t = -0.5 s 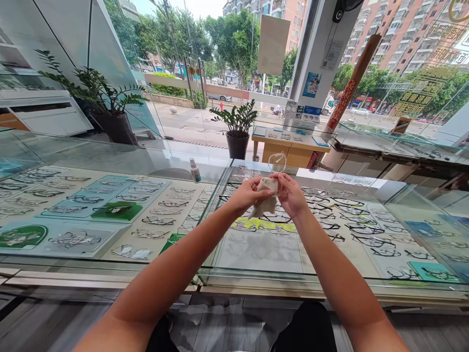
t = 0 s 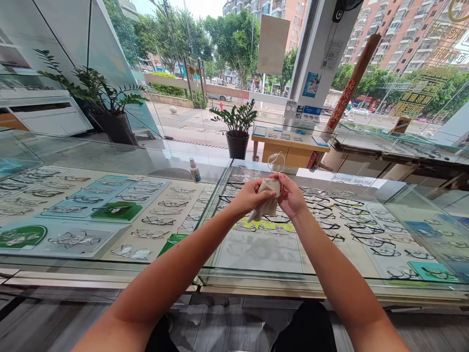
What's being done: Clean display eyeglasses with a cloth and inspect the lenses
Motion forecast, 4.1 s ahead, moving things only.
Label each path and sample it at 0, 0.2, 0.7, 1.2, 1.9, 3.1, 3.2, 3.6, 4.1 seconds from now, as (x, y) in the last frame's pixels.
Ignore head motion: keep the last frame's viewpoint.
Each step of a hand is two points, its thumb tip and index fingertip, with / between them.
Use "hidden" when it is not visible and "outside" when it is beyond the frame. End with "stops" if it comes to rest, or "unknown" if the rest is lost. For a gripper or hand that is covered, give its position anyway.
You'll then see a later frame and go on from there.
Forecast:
left hand: (280, 198)/(275, 190) (279, 195)/(273, 189) (273, 180)/(272, 188) (275, 185)/(274, 184) (277, 193)/(276, 184) (281, 198)/(277, 188) (281, 197)/(277, 188) (280, 193)/(274, 189) (277, 186)/(275, 186)

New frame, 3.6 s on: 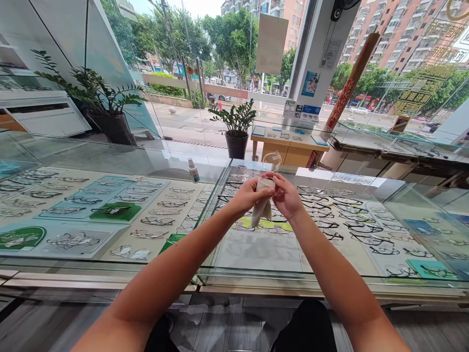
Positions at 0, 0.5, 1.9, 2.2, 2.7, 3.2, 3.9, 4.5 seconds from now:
left hand: (278, 192)/(273, 188) (275, 186)/(273, 186) (271, 179)/(272, 189) (271, 180)/(273, 191) (271, 180)/(275, 188) (274, 184)/(276, 186) (277, 200)/(278, 185) (280, 199)/(276, 190)

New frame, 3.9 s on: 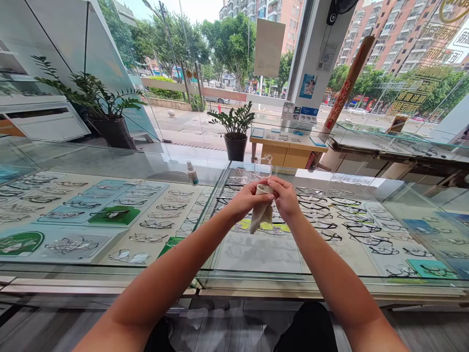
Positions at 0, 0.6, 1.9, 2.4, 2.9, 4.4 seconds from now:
clear-framed eyeglasses: (265, 174) (266, 175) (284, 157) (250, 149) (289, 159) (269, 118)
beige cleaning cloth: (262, 207) (264, 207) (203, 188) hidden hidden hidden
left hand: (276, 202)/(276, 186) (278, 201)/(274, 192) (219, 166)/(220, 171) (201, 171)/(185, 147) (285, 174)/(280, 129) (259, 135)/(244, 100)
right hand: (267, 180)/(263, 183) (270, 177)/(266, 180) (289, 160)/(282, 161) (261, 149)/(260, 159) (295, 150)/(296, 166) (284, 137)/(298, 113)

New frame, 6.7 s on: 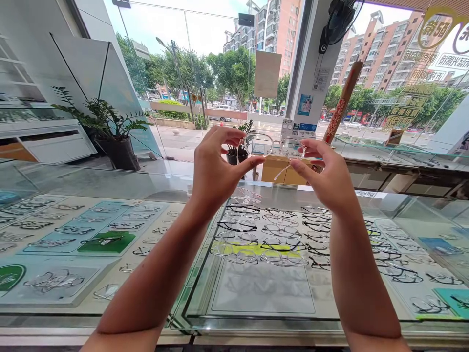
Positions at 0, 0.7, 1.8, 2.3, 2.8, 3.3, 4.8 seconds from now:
clear-framed eyeglasses: (273, 148) (273, 147) (272, 148) (275, 135) (273, 136) (274, 137) (276, 141)
left hand: (270, 158)/(246, 139) (269, 157)/(244, 136) (267, 159)/(241, 139) (267, 149)/(243, 123) (262, 155)/(241, 121) (266, 154)/(244, 120) (266, 158)/(245, 125)
right hand: (290, 160)/(297, 143) (288, 161)/(295, 144) (289, 163)/(290, 145) (290, 154)/(298, 125) (293, 154)/(302, 120) (288, 155)/(297, 126) (312, 144)/(302, 136)

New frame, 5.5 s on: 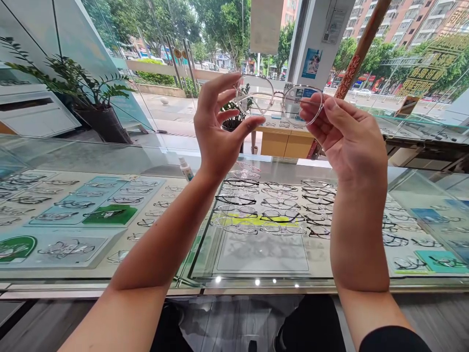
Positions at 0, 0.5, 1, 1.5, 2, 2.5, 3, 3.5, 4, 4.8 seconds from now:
clear-framed eyeglasses: (279, 100) (284, 123) (280, 133) (292, 122) (273, 124) (285, 148) (283, 173) (281, 175) (253, 189) (241, 205)
left hand: (267, 118)/(241, 68) (281, 142)/(265, 94) (283, 152)/(275, 96) (280, 123)/(265, 100) (281, 124)/(270, 130) (275, 154)/(274, 156) (276, 172)/(277, 173) (276, 177)/(276, 177) (250, 197)/(247, 194) (235, 216)/(235, 216)
right hand: (323, 102)/(306, 99) (295, 123)/(291, 121) (287, 137)/(287, 139) (292, 123)/(294, 127) (268, 133)/(268, 134) (344, 112)/(393, 159) (431, 84)/(444, 166) (418, 87)/(466, 158) (439, 110)/(412, 190) (347, 258)/(368, 288)

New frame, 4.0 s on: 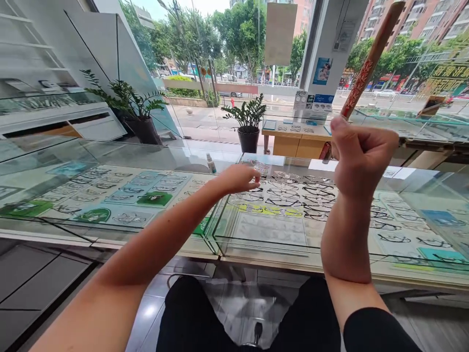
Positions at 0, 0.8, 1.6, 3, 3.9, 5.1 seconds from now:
clear-framed eyeglasses: (260, 180) (250, 193) (263, 171) (264, 174) (261, 169) (266, 175)
left hand: (257, 186)/(256, 184) (245, 201)/(246, 202) (264, 171)/(260, 173) (265, 172)/(262, 177) (263, 170)/(261, 175) (269, 177)/(266, 182)
right hand: (331, 118)/(347, 164) (319, 219)/(339, 247) (262, 173)/(265, 179) (266, 174)/(270, 179) (283, 166)/(279, 169) (266, 170)/(277, 175)

